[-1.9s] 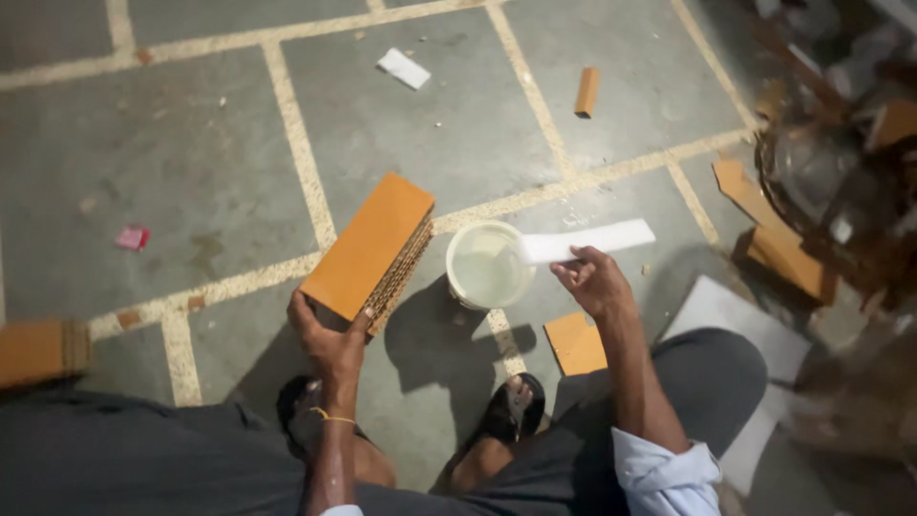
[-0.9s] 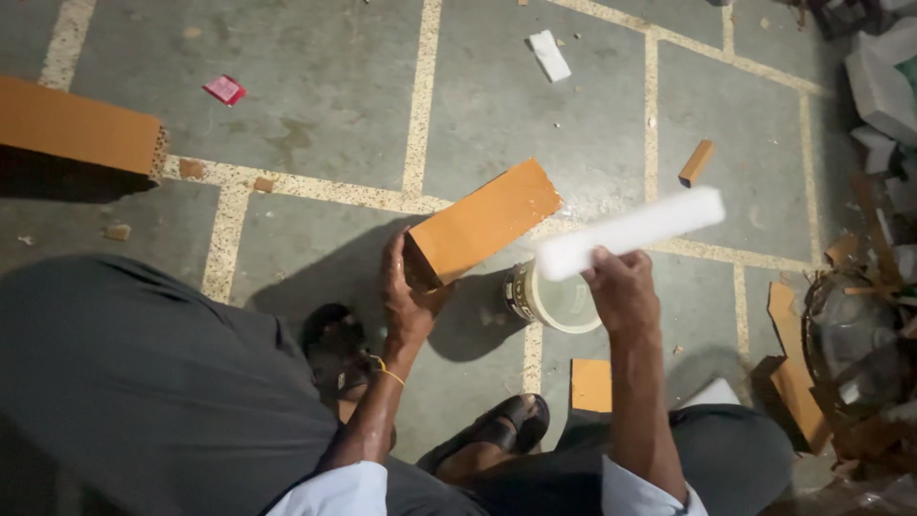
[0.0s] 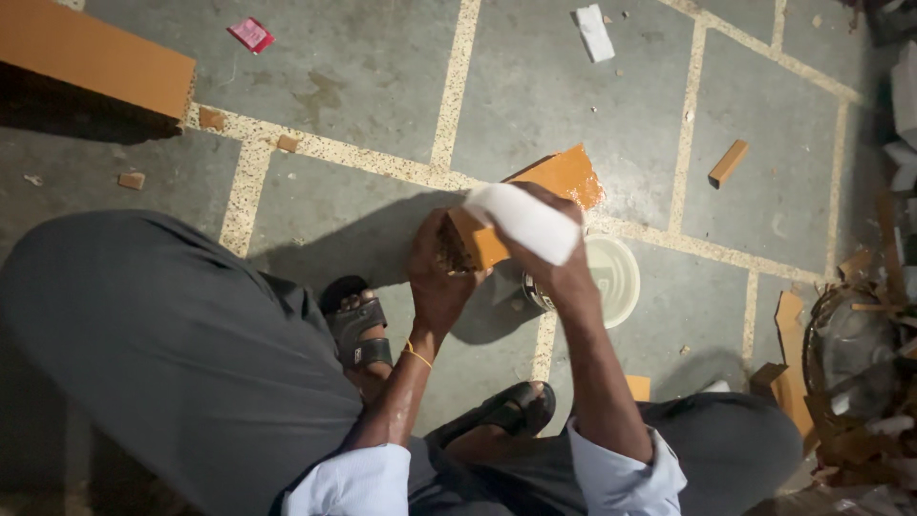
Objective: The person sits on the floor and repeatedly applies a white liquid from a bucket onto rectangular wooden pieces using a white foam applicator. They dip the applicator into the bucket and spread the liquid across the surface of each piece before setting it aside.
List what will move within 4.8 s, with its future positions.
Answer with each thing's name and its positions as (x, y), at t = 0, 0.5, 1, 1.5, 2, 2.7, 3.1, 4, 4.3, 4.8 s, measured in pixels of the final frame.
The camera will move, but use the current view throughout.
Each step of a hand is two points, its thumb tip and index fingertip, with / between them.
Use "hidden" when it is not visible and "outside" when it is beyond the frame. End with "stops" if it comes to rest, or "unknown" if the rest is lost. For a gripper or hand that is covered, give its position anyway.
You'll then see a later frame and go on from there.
white foam strip: (524, 222) (558, 284) (499, 242) (564, 310) (524, 283) (650, 244) (515, 288) (650, 140) (672, 160) (675, 219)
orange corrugated cardboard block: (530, 193) (519, 206) (528, 197) (515, 201) (521, 191) (509, 207) (517, 201) (503, 221) (499, 216) (501, 212)
left hand: (490, 265)/(446, 213) (489, 269)/(443, 211) (485, 266)/(443, 211) (483, 268)/(438, 212) (476, 266)/(436, 213) (488, 271)/(447, 214) (463, 259)/(439, 220) (478, 279)/(437, 224) (474, 276)/(424, 224) (481, 277)/(433, 220)
right hand: (492, 222)/(500, 194) (520, 285)/(508, 254) (475, 246)/(476, 199) (525, 297)/(515, 255) (486, 252)/(483, 211) (610, 227)/(605, 196) (511, 252)/(506, 230) (603, 157)/(616, 146) (629, 173)/(642, 156) (632, 222)/(641, 203)

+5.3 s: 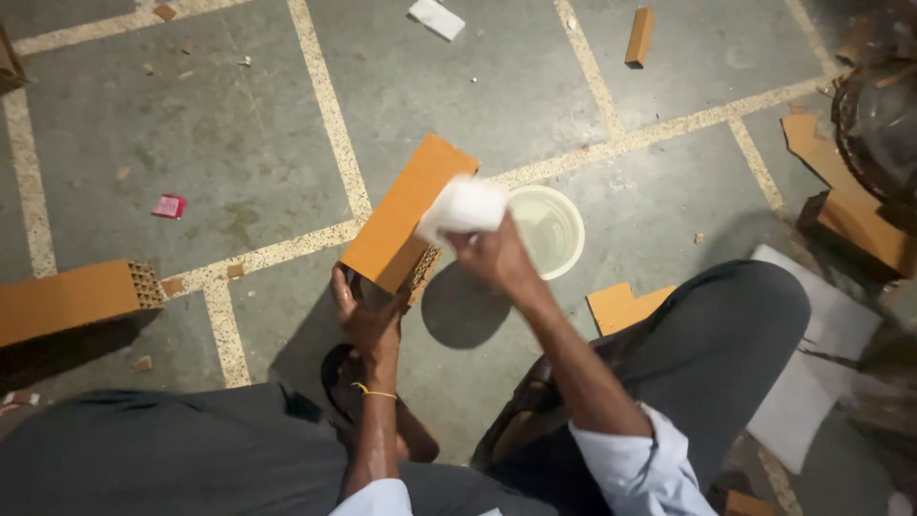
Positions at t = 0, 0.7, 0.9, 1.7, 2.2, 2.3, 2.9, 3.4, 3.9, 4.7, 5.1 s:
white foam strip: (463, 209) (690, 194) (641, 187) (628, 203) (673, 199) (671, 201) (628, 194) (559, 220) (539, 229) (551, 227) (584, 214)
orange corrugated cardboard block: (408, 214) (360, 191) (196, 130) (179, 284) (219, 288) stops
orange corrugated cardboard block: hidden (402, 215) (402, 215) (402, 215) (402, 215) (402, 215) (401, 213) (403, 183) (407, 156) (332, 180) (371, 199)
left hand: (409, 285)/(345, 258) (365, 274)/(274, 245) (241, 281)/(71, 274) (233, 412)/(165, 421) (402, 341)/(220, 310) (427, 304)/(294, 246) (396, 283)/(331, 245) (407, 241)/(339, 212) (420, 237)/(337, 205) (367, 251)/(297, 238) (389, 268)/(318, 249)
right hand: (449, 229)/(452, 215) (585, 215)/(600, 193) (585, 222)/(598, 199) (601, 218)/(617, 185) (599, 220)/(616, 195) (603, 223)/(618, 199) (565, 224)/(579, 207) (538, 236)/(542, 212) (534, 228)/(529, 202) (538, 242)/(536, 219) (553, 232)/(561, 215)

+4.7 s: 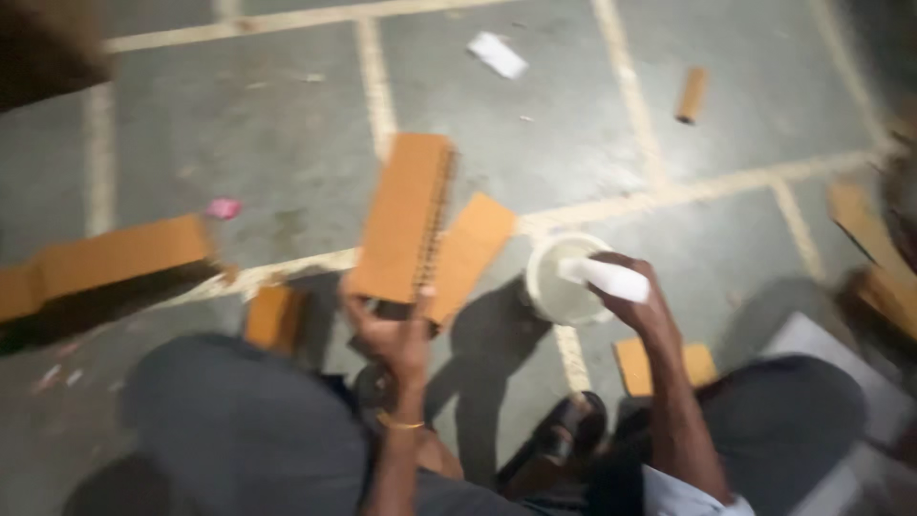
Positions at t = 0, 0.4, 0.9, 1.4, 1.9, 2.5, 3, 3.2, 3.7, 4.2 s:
white foam strip: (608, 278) (643, 269) (650, 268) (690, 259) (692, 264) (696, 264) (692, 265) (693, 267) (685, 258) (525, 193)
orange corrugated cardboard block: (404, 218) (435, 236) (456, 253) (460, 253) (464, 256) (469, 255) (466, 253) (466, 254) (465, 249) (461, 255)
left hand: (429, 289)/(367, 272) (446, 304)/(381, 280) (451, 317)/(395, 280) (452, 317)/(400, 280) (461, 317)/(404, 280) (460, 314)/(406, 279) (458, 311)/(406, 278) (460, 312)/(406, 280) (461, 307)/(402, 276) (410, 293)/(414, 285)
right hand: (592, 291)/(592, 268) (609, 284)/(618, 266) (612, 282)/(622, 267) (652, 270)/(650, 263) (668, 273)/(658, 272) (684, 266)/(678, 266) (677, 266)/(673, 266) (678, 266)/(674, 267) (670, 257)/(670, 270) (491, 226)/(500, 211)

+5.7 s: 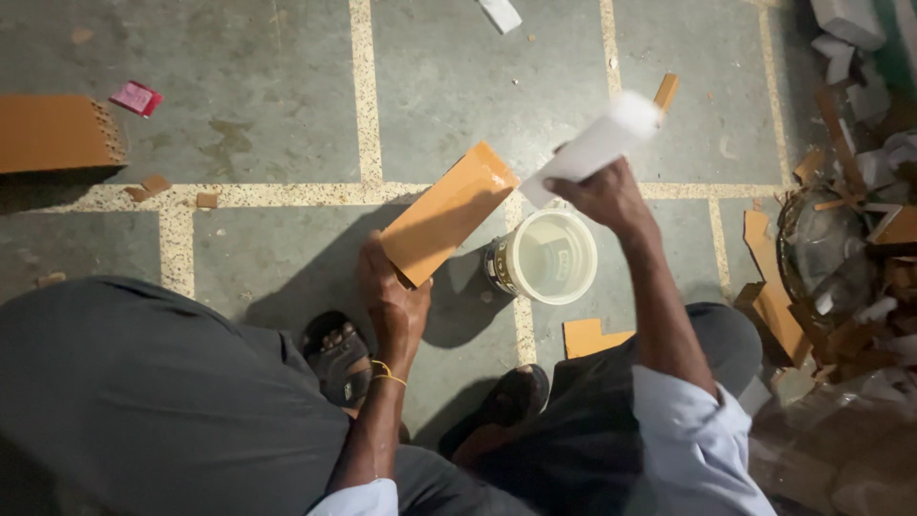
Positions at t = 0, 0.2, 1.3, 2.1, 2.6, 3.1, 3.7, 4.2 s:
white foam strip: (592, 148) (666, 183) (563, 240) (684, 259) (659, 262) (662, 251) (579, 122) (519, 141)
right hand: (549, 186)/(559, 162) (598, 205)/(604, 192) (560, 265)/(566, 237) (657, 267)/(650, 264) (654, 266)/(642, 268) (669, 260)/(645, 253) (530, 159)/(536, 146) (492, 160)/(498, 143)

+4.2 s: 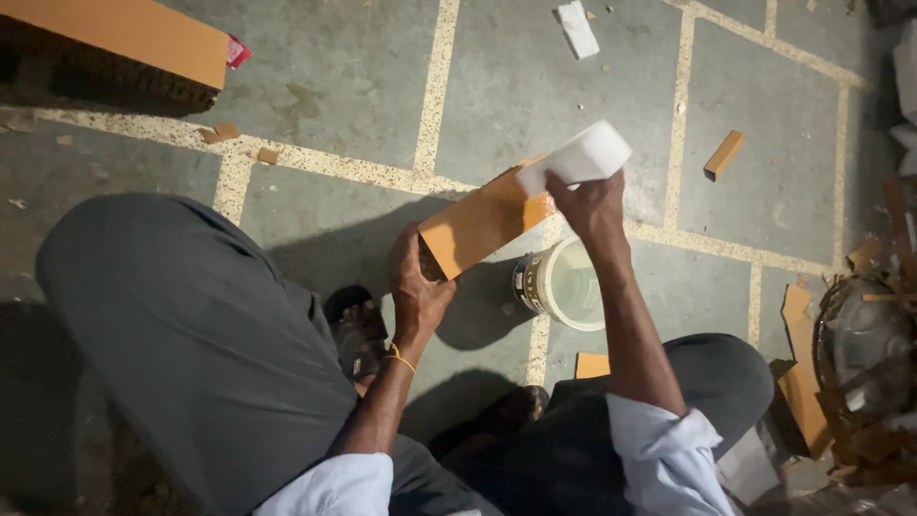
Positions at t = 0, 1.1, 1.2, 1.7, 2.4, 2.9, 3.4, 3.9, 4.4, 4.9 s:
white foam strip: (576, 159) (575, 154) (547, 154) (539, 163) (596, 163) (635, 196) (622, 187) (493, 220) (601, 192) (618, 201)
orange corrugated cardboard block: (486, 218) (487, 213) (479, 220) (482, 222) (495, 217) (489, 208) (500, 206) (501, 195) (500, 203) (492, 205)
left hand: (456, 263)/(422, 224) (460, 260)/(432, 223) (460, 258)/(430, 222) (461, 264)/(434, 228) (465, 264)/(439, 229) (409, 230)/(416, 221) (469, 251)/(438, 217) (453, 240)/(442, 219) (463, 248)/(445, 220) (469, 254)/(435, 214)
right hand: (546, 172)/(555, 157) (552, 169)/(564, 154) (520, 170)/(534, 156) (526, 167)/(534, 149) (576, 176)/(594, 152) (605, 203)/(630, 179) (573, 201)/(589, 173) (467, 233)/(469, 204) (559, 208)/(574, 181) (551, 226)/(563, 195)

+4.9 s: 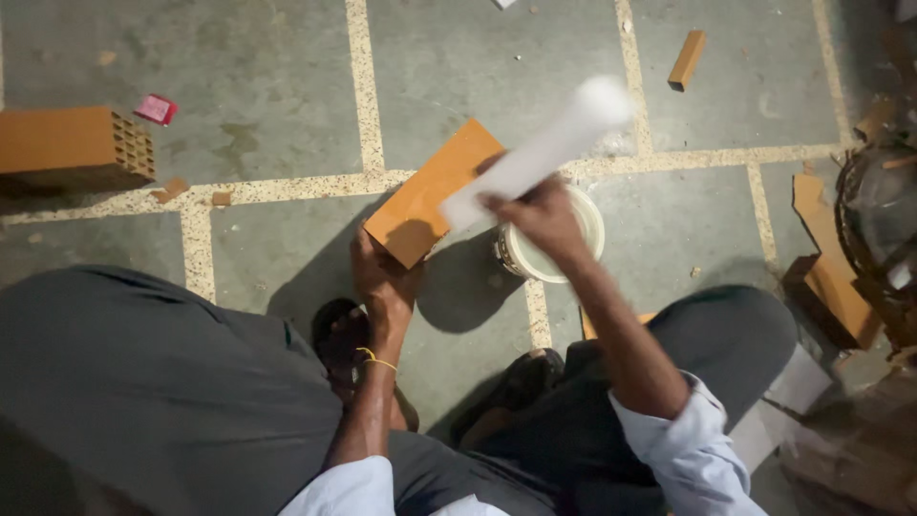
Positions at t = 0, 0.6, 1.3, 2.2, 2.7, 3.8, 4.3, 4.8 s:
white foam strip: (537, 155) (590, 203) (646, 218) (671, 214) (628, 180) (493, 193) (419, 246) (537, 135)
orange corrugated cardboard block: (434, 193) (436, 186) (480, 201) (435, 190) (440, 187) (441, 184) (455, 179) (446, 190)
left hand: (427, 248)/(382, 219) (423, 257)/(364, 214) (451, 246)/(415, 216) (424, 259)/(363, 221) (427, 255)/(365, 221) (391, 236)/(390, 219) (425, 247)/(405, 228) (429, 247)/(401, 226)
right hand: (478, 200)/(484, 165) (572, 234)/(576, 206) (658, 280)/(646, 262) (649, 214)/(644, 214) (605, 185)/(600, 185) (470, 207)/(473, 179) (409, 249)/(405, 214) (518, 147)/(524, 120)

